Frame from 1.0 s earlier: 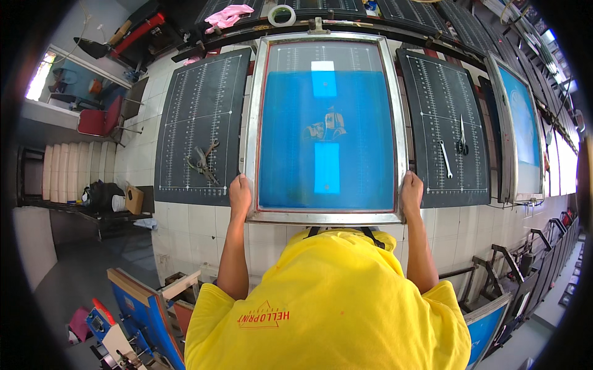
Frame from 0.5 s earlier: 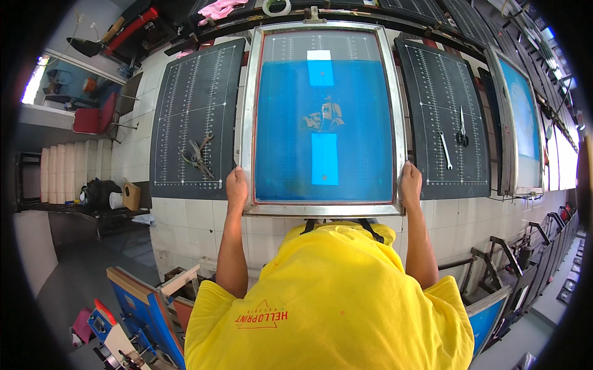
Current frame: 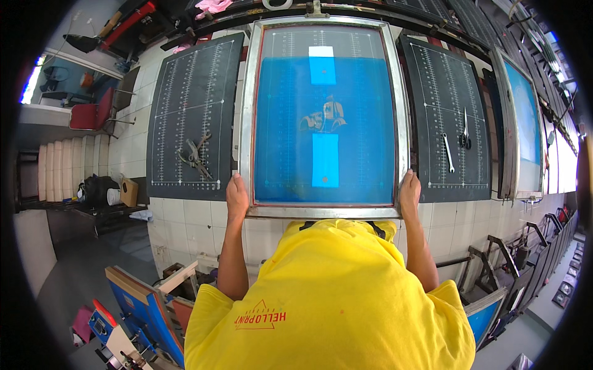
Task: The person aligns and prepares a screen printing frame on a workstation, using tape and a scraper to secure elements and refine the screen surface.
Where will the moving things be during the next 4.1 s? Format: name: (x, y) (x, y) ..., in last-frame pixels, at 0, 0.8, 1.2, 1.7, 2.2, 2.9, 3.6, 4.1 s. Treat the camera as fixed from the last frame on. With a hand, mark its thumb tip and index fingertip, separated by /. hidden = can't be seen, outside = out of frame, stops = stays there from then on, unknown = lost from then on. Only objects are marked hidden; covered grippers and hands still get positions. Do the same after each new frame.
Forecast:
left hand: (236, 174)/(239, 175) (236, 174)/(241, 180) (245, 169)/(238, 157) (334, 96)/(330, 76) unknown
right hand: (411, 170)/(405, 177) (411, 170)/(406, 176) (411, 172)/(406, 177) (409, 174)/(403, 181) (372, 175)/(382, 151) (340, 175)/(344, 149) (409, 177)/(405, 182) (416, 177)/(411, 185)

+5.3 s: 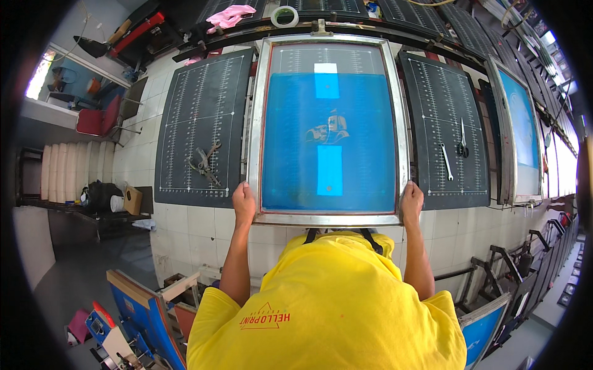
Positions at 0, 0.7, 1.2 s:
left hand: (245, 183)/(250, 187) (246, 187)/(250, 199) (242, 188)/(248, 198)

